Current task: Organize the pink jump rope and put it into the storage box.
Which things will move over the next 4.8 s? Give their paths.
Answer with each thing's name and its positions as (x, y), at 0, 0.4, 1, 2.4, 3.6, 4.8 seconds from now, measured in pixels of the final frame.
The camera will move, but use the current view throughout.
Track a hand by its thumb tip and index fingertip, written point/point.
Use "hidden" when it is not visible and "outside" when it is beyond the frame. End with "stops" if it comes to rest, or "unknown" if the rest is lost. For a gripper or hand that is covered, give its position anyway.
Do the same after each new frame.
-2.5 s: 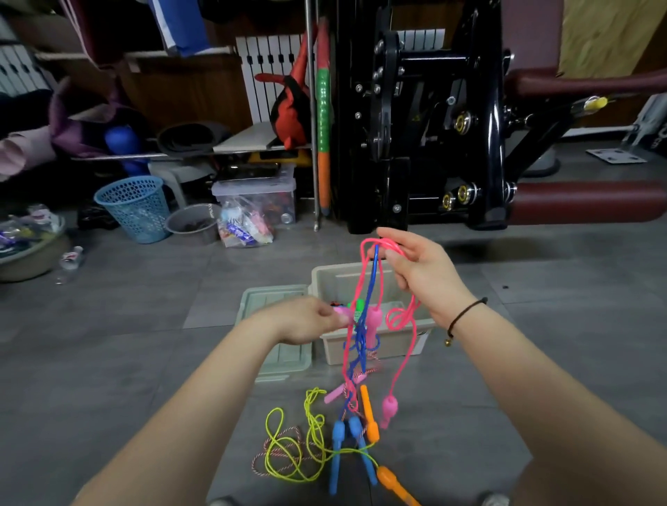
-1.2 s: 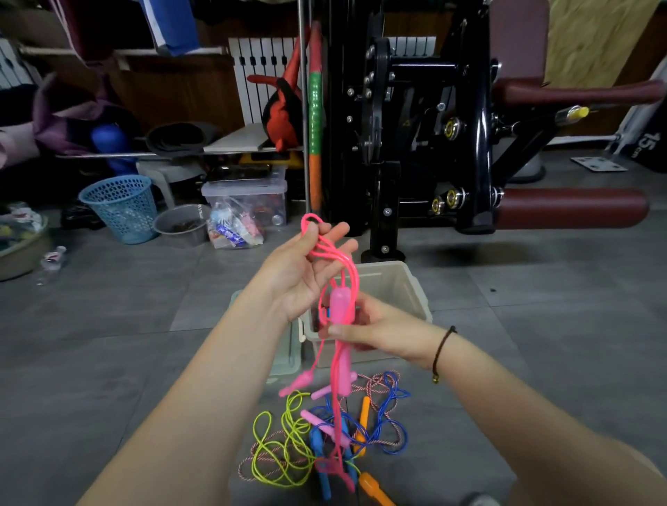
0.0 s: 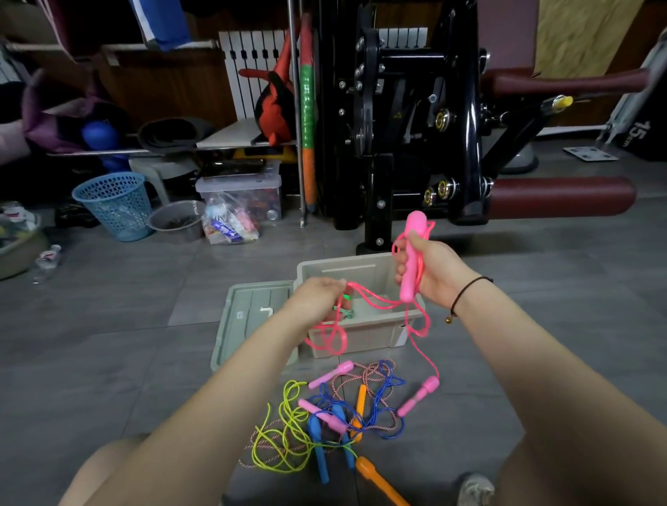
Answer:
bright pink jump rope: (401, 287) (362, 253) (370, 274) (373, 266) (379, 259) (345, 319)
left hand: (344, 276)/(354, 295) (354, 280)/(333, 254) (333, 238)/(351, 268) (331, 342)/(338, 343) (367, 354)/(371, 320) (343, 279)/(344, 285)
right hand: (406, 233)/(397, 246) (359, 239)/(336, 251) (364, 263)/(365, 270) (398, 209)/(369, 211) (396, 203)/(369, 207) (341, 317)/(341, 316)

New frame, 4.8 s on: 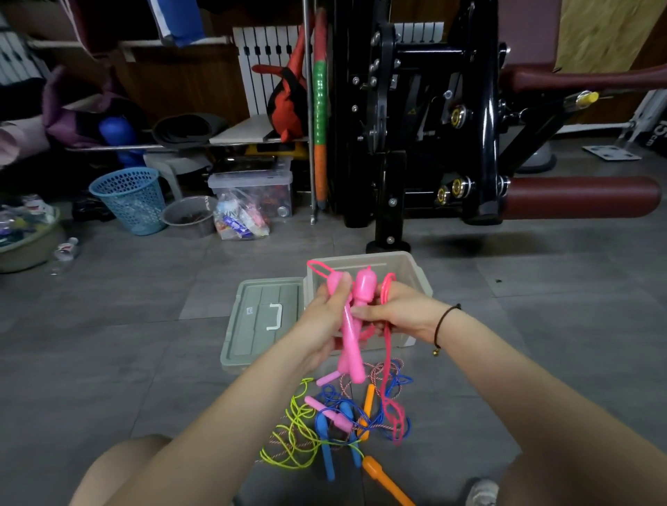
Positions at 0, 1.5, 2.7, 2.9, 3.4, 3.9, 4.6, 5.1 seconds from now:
bright pink jump rope: (356, 318) (353, 332) (387, 310) (383, 314) (373, 293) (360, 271) (356, 333) (369, 314)
left hand: (355, 278)/(356, 284) (365, 297)/(370, 306) (379, 317)/(395, 333) (387, 325)/(401, 341) (377, 316)/(382, 325) (373, 285)/(382, 296) (330, 350)/(318, 356) (346, 339)/(334, 336)
right hand: (352, 316)/(353, 315) (356, 255)/(338, 260) (426, 215)/(400, 224) (419, 220)/(397, 232) (429, 232)/(427, 280) (363, 277)/(352, 278) (353, 299)/(392, 310) (359, 282)/(377, 304)

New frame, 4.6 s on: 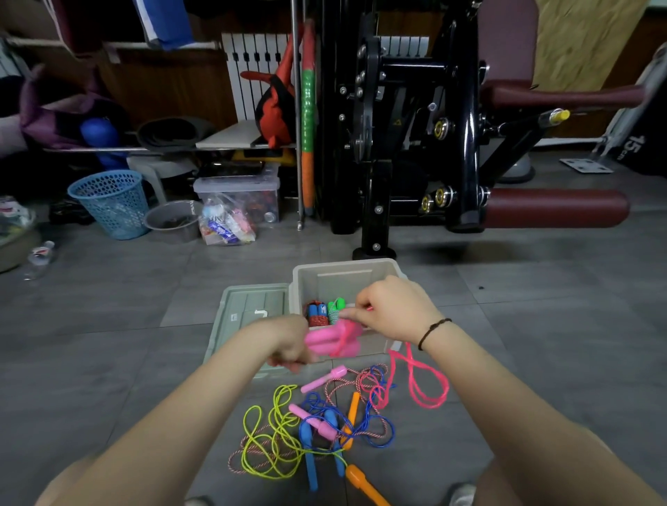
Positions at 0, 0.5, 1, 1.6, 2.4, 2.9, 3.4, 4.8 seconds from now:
bright pink jump rope: (339, 340) (350, 321) (312, 268) (366, 364) (281, 221) (262, 214) (204, 233) (280, 254)
left hand: (313, 357)/(301, 363) (327, 346)/(316, 343) (303, 288)/(294, 302) (348, 364)/(339, 348) (293, 234)/(299, 247) (270, 232)/(280, 236) (200, 254)/(195, 262) (282, 270)/(288, 282)
right hand: (335, 307)/(374, 317) (342, 289)/(358, 311) (328, 302)/(327, 316) (342, 322)/(376, 327) (338, 290)/(331, 309) (342, 286)/(336, 300) (406, 308)/(400, 307) (291, 309)/(283, 275)

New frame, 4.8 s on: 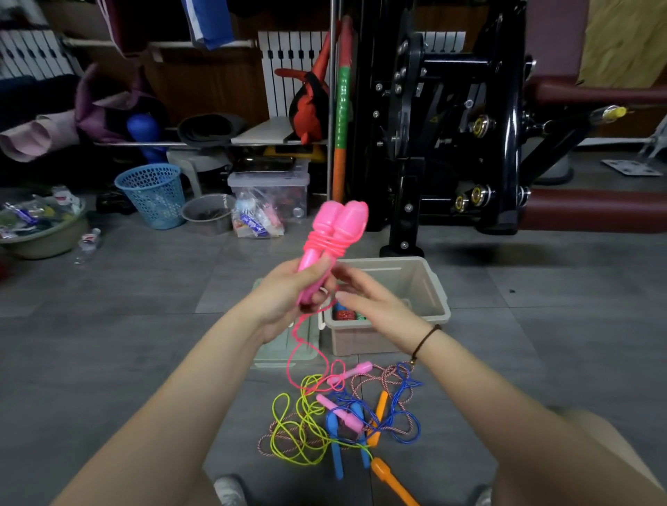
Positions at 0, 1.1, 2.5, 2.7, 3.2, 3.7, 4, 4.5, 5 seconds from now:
bright pink jump rope: (329, 245) (403, 345) (267, 192) (255, 176) (292, 192) (347, 229) (363, 267) (385, 332) (414, 372)
left hand: (333, 259)/(337, 271) (387, 351)/(390, 327) (302, 212)/(300, 213) (291, 208)/(288, 207) (318, 229)/(320, 230) (353, 264)/(353, 265) (362, 287)/(350, 300) (386, 349)/(356, 329) (402, 392)/(375, 349)
right hand: (336, 298)/(329, 266) (387, 283)/(399, 302) (348, 309)/(348, 326) (363, 310)/(366, 322) (393, 332)/(379, 320) (350, 281)/(344, 282) (384, 286)/(386, 314) (376, 297)/(408, 328) (366, 319)/(402, 332)

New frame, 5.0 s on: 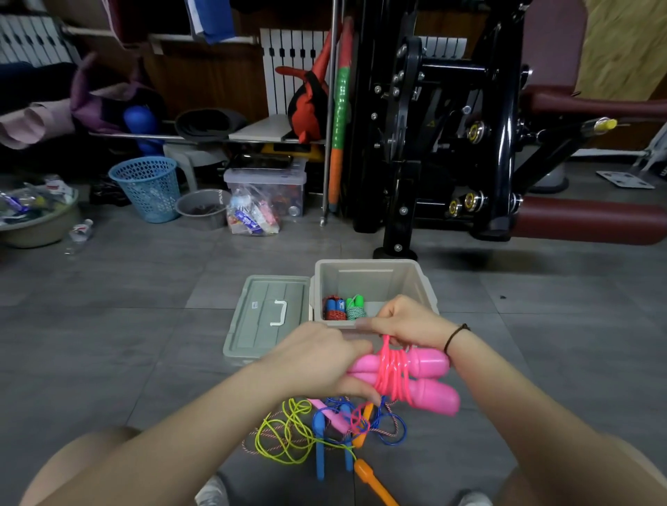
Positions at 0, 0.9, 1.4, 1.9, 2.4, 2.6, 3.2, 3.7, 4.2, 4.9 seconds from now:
bright pink jump rope: (396, 373) (293, 240) (310, 246) (391, 357) (405, 343) (343, 255) (337, 311) (394, 353) (293, 241) (368, 358)
left hand: (383, 393)/(359, 349) (296, 258)/(281, 270) (300, 260)/(292, 269) (371, 351)/(367, 338) (376, 354)/(381, 334) (328, 284)/(329, 290) (316, 323)/(309, 317) (361, 352)/(372, 332) (278, 262)/(279, 264) (348, 349)/(353, 338)
right hand: (352, 319)/(387, 333) (351, 303)/(338, 316) (356, 301)/(360, 299) (372, 296)/(399, 326) (390, 307)/(403, 322) (376, 293)/(384, 325) (369, 294)/(376, 324) (374, 297)/(383, 315) (374, 340)/(372, 354) (388, 207)/(382, 210)

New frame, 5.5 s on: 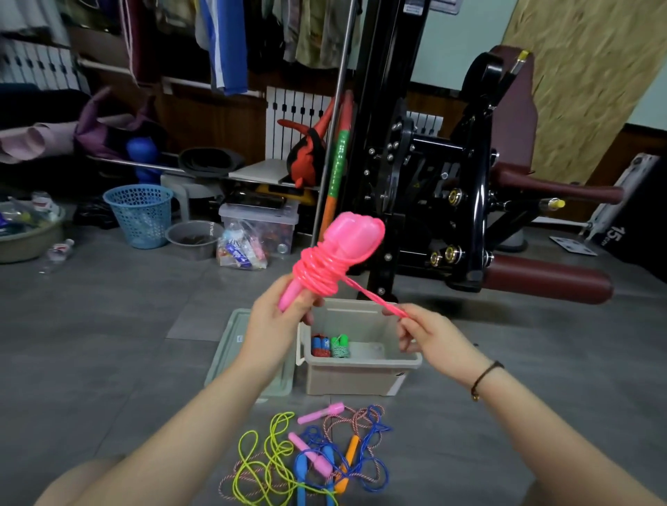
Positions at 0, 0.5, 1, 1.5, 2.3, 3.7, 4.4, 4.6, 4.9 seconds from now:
bright pink jump rope: (328, 263) (333, 266) (315, 271) (387, 336) (371, 301) (379, 320) (403, 357) (403, 350) (402, 351)
left hand: (315, 289)/(319, 292) (316, 288)/(321, 291) (304, 291)/(307, 296) (358, 348)/(362, 337) (353, 318)/(356, 325) (371, 345)/(377, 367) (380, 341)/(374, 344) (395, 354)/(364, 343) (384, 328)/(362, 348)
right hand: (404, 322)/(382, 319) (399, 344)/(388, 344) (418, 396)/(396, 406) (429, 319)/(398, 286) (367, 359)/(363, 357) (376, 354)/(398, 352) (389, 361)/(433, 318) (394, 343)/(429, 310) (457, 315)/(431, 321)

